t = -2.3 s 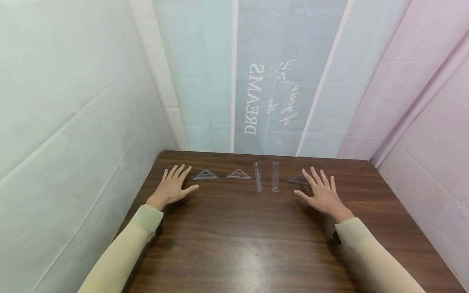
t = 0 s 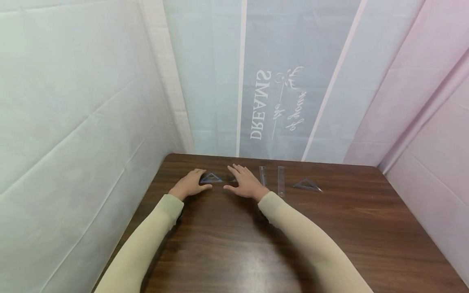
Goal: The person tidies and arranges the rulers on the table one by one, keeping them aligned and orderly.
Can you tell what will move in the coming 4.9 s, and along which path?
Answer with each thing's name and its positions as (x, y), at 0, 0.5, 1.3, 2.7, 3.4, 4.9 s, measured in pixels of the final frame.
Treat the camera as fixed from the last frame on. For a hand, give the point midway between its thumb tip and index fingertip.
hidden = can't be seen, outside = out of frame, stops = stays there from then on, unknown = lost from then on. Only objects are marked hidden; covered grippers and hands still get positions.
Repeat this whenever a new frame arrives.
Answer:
blue transparent triangle ruler: (211, 178) (211, 178) (212, 177) (214, 177) (215, 177) (213, 188)
left hand: (211, 179) (210, 181) (210, 180) (211, 182) (211, 182) (210, 191)
right hand: (229, 178) (224, 180) (220, 180) (221, 182) (223, 180) (224, 191)

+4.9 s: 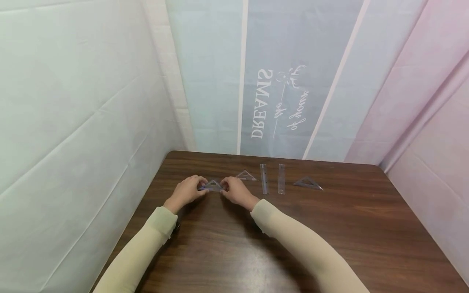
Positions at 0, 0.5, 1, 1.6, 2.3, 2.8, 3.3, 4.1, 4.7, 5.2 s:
blue transparent triangle ruler: (213, 186) (212, 196) (210, 205) (206, 215) (203, 224) (202, 227) (202, 227) (202, 227) (209, 231) (209, 231)
left hand: (210, 189) (208, 199) (206, 207) (202, 216) (198, 225) (197, 227) (196, 229) (197, 225) (206, 213) (222, 199)
right hand: (223, 190) (223, 200) (222, 209) (220, 220) (216, 230) (214, 232) (214, 233) (214, 232) (220, 222) (238, 203)

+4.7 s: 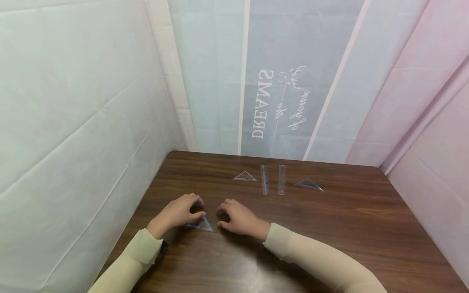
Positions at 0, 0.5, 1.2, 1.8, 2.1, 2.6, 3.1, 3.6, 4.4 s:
left hand: (206, 212) (222, 198) (237, 184) (243, 179) stops
right hand: (220, 221) (238, 203) (253, 186) stops

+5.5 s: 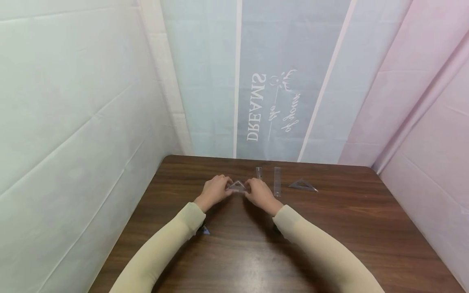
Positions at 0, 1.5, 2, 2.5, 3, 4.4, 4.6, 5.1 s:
pale pink transparent triangle ruler: (237, 187) (236, 209) (234, 218) (234, 225) (234, 229) (235, 225) stops
left hand: (236, 189) (233, 212) (232, 219) (231, 227) stops
right hand: (248, 191) (247, 215) (246, 222) (246, 231) stops

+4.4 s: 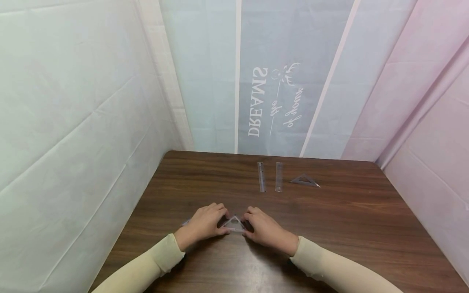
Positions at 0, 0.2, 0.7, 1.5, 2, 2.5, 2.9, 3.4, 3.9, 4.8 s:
left hand: (231, 228) (231, 228) (231, 228) (242, 218) (263, 206) (279, 194) (290, 190) (294, 185) (301, 185) (301, 187)
right hand: (245, 232) (245, 232) (245, 231) (252, 225) (274, 212) (294, 203) (308, 194) (316, 186) stops

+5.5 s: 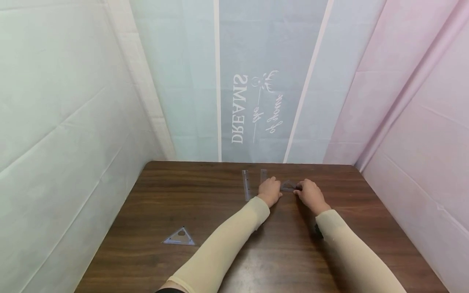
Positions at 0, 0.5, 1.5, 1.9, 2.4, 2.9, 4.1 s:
gray transparent long triangle ruler: (288, 187) (288, 187) (289, 185) (289, 185) (284, 187) (275, 189) (258, 204)
left hand: (285, 192) (285, 190) (285, 189) (285, 188) (280, 188) (270, 191) (255, 208)
right hand: (301, 192) (301, 192) (302, 190) (301, 189) (297, 191) (287, 193) (272, 210)

